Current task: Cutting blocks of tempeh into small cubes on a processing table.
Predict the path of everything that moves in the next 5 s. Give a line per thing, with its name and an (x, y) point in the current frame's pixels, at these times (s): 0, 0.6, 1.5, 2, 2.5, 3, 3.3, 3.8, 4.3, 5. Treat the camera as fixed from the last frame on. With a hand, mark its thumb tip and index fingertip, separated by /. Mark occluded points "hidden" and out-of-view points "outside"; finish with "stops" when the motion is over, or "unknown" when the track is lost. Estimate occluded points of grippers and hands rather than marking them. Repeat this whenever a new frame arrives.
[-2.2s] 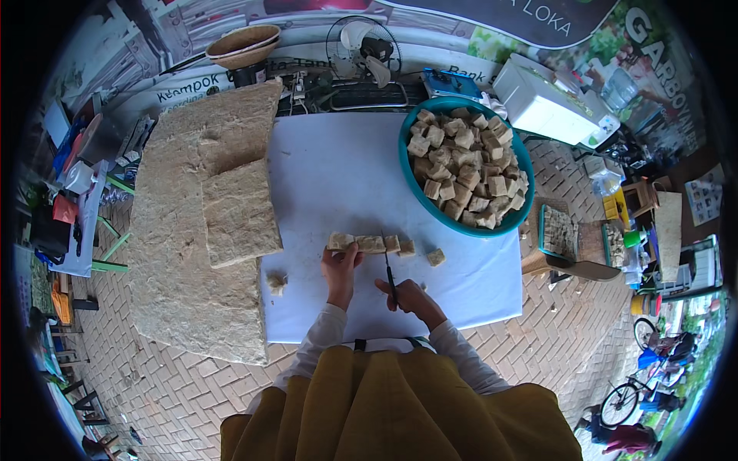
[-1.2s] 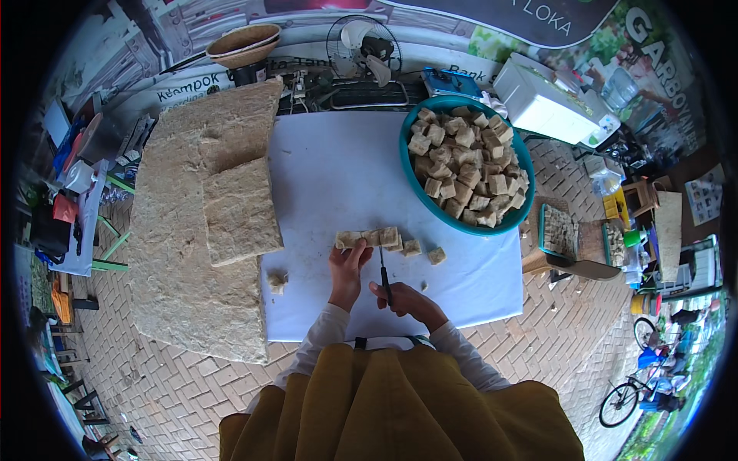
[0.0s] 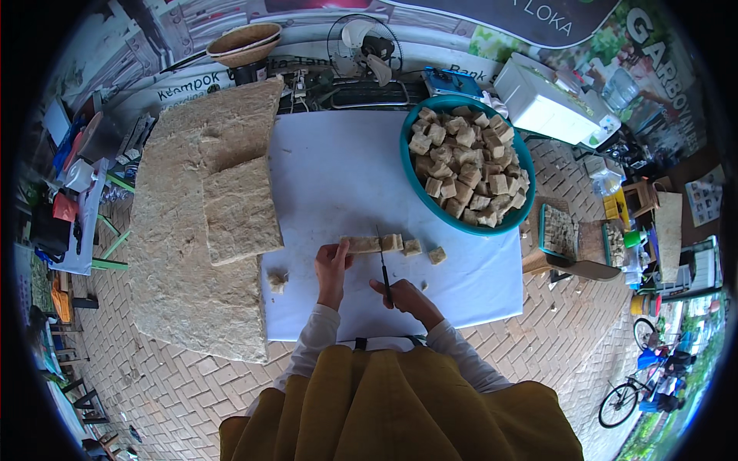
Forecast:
black-handled scissors: (384, 271) (382, 273) (377, 278) (378, 276) (380, 275) (379, 273) (380, 279) (422, 284) (463, 282) (484, 278)
narrow tempeh strip: (364, 244) (359, 247) (367, 241) (366, 242) (364, 244) (360, 247) (350, 240) (362, 249) (372, 266) (388, 185)
left hand: (345, 239)/(341, 247) (343, 242)/(339, 249) (351, 240)/(349, 244) (355, 242)/(352, 244) (361, 243)/(357, 245) (356, 245)/(354, 248) (345, 242)/(341, 243) (353, 247)/(346, 246) (380, 269)/(372, 261) (393, 192)/(386, 183)
right hand: (372, 281)/(393, 307) (370, 285)/(394, 308) (363, 291)/(384, 314) (365, 289)/(387, 313) (366, 285)/(390, 307) (365, 286)/(393, 309) (371, 298)/(394, 316) (423, 305)/(433, 312) (461, 301)/(466, 307) (483, 296)/(486, 302)

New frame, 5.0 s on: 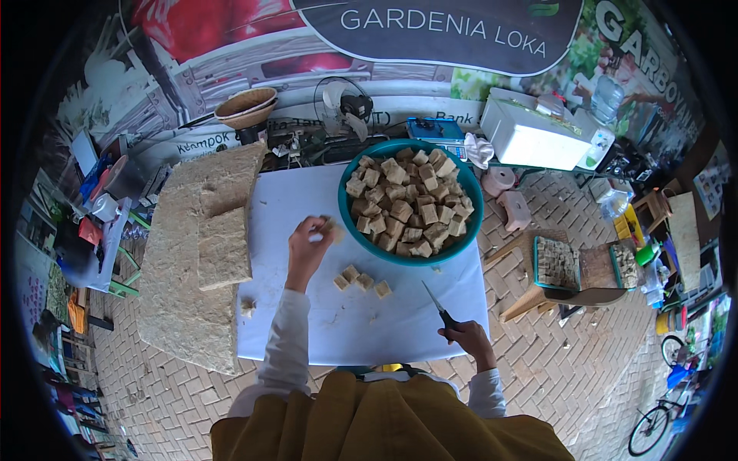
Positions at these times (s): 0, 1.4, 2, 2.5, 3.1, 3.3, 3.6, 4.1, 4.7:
black-handled scissors: (443, 313) (434, 308) (432, 305) (429, 310) (438, 307) (437, 308) (443, 309) (446, 310) (380, 303)
handful of tempeh cubes: (352, 279) (352, 279) (350, 273) (384, 192) hidden hidden hidden hidden hidden
small tempeh cube: (383, 289) (383, 289) (383, 289) (383, 289) (383, 289) (384, 293) (383, 292) (419, 213) hidden
left hand: (332, 233)/(326, 225) (354, 289)/(347, 262) (353, 285)/(355, 266) (392, 206)/(394, 182) (386, 297)/(378, 276) (388, 307)/(383, 283) (384, 300)/(383, 280) (422, 224)/(419, 203) (228, 281)/(207, 278)
right hand: (441, 331)/(448, 338) (436, 325)/(445, 327) (433, 324)/(441, 326) (429, 326)/(442, 330) (439, 324)/(448, 326) (437, 326)/(447, 327) (442, 325)/(451, 327) (446, 327)/(454, 328) (386, 322)/(396, 317)

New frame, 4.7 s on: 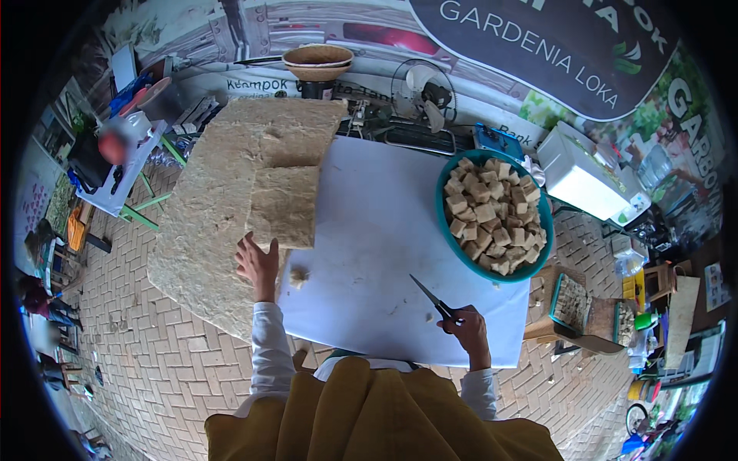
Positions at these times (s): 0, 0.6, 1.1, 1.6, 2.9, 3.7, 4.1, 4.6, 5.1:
black-handled scissors: (438, 303) (400, 296) (390, 296) (385, 308) (381, 309) (377, 307) (378, 303) stops
square tempeh slab: (284, 207) (288, 209) (300, 207) (361, 228) (364, 240) stops
left hand: (277, 242)/(252, 232) (262, 240)/(249, 239) (284, 233)/(279, 221) (330, 254)/(333, 242) (373, 276)/(372, 274) (370, 278)/(369, 275) (370, 280)/(372, 278) stops
right hand: (441, 323)/(450, 320) (397, 315)/(408, 316) (382, 315)/(390, 327) (378, 322)/(377, 334) (379, 318)/(375, 336) (368, 316)/(371, 335) (370, 312)/(372, 328) (365, 313)/(370, 330) (371, 311)/(370, 321)

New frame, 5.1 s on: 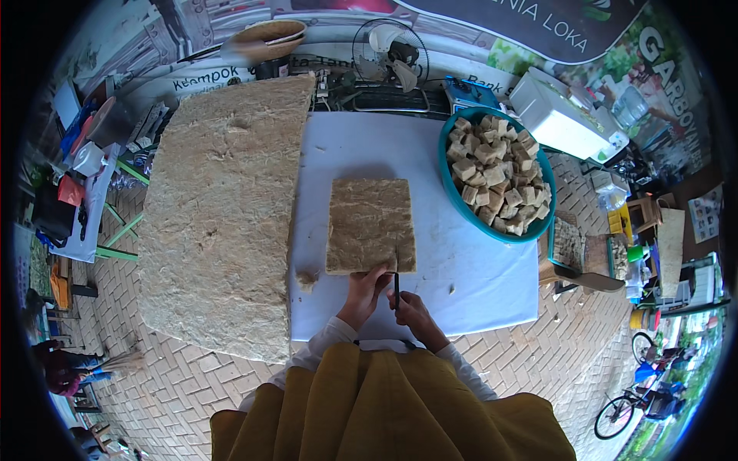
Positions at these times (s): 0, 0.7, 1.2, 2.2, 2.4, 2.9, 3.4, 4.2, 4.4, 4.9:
right hand: (392, 296)/(392, 306) (389, 290)/(393, 306) (389, 287)/(394, 303) (392, 281)/(397, 297) (389, 282)/(397, 300) (395, 279)/(399, 297) (390, 282)/(397, 298) (392, 279)/(396, 293) (391, 280)/(395, 294) (400, 286)/(390, 309)

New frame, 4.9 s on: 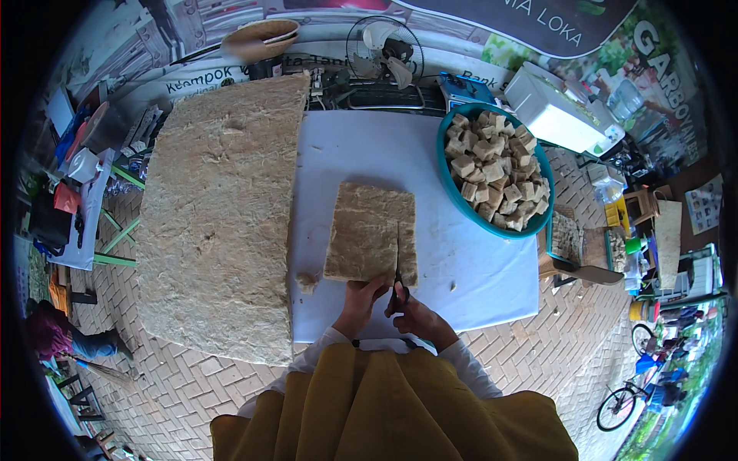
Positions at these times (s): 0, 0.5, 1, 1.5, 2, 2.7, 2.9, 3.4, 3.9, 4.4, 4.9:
black-handled scissors: (398, 274) (399, 271) (400, 262) (397, 257) (402, 255) (408, 253) (410, 250) (406, 249) (409, 246) stops
right hand: (400, 284)/(391, 308) (412, 273)/(400, 305) (401, 266)/(394, 296) (388, 271)/(390, 287) (392, 264)/(397, 279) (397, 263)/(399, 278) (399, 259)/(401, 274) (396, 261)/(401, 279) (400, 257)/(405, 276) (403, 250)/(408, 272) (398, 255)/(406, 273)

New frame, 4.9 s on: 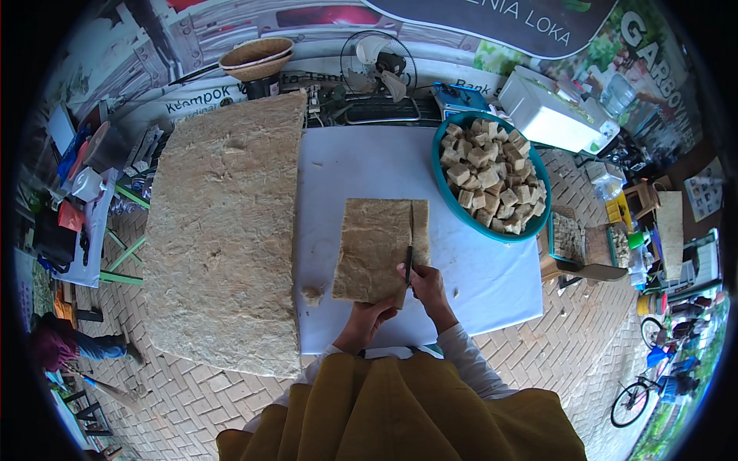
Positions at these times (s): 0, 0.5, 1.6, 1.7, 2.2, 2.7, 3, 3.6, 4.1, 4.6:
black-handled scissors: (409, 252) (411, 249) (408, 247) (407, 247) (406, 245) (404, 245) (402, 245) (405, 248) (428, 251) (458, 268)
square tempeh slab: (379, 250) (380, 251) (372, 262) (371, 263) (367, 261) (363, 258) (360, 256) (351, 253) (331, 233) (331, 232)
left hand: (391, 299)/(387, 286) (390, 304)/(385, 290) (386, 310)/(383, 297) (386, 312)/(382, 299) (384, 306)/(380, 296) (378, 301)/(378, 295) (373, 299)/(374, 293) (362, 296)/(363, 290) (345, 276)/(347, 274) (407, 258)/(389, 248)
right hand: (400, 265)/(410, 282) (404, 258)/(411, 277) (403, 253)/(409, 279) (403, 252)/(410, 278) (396, 253)/(407, 276) (395, 254)/(407, 278) (394, 256)/(405, 279) (398, 254)/(406, 277) (423, 268)/(430, 283) (458, 289)/(470, 291)

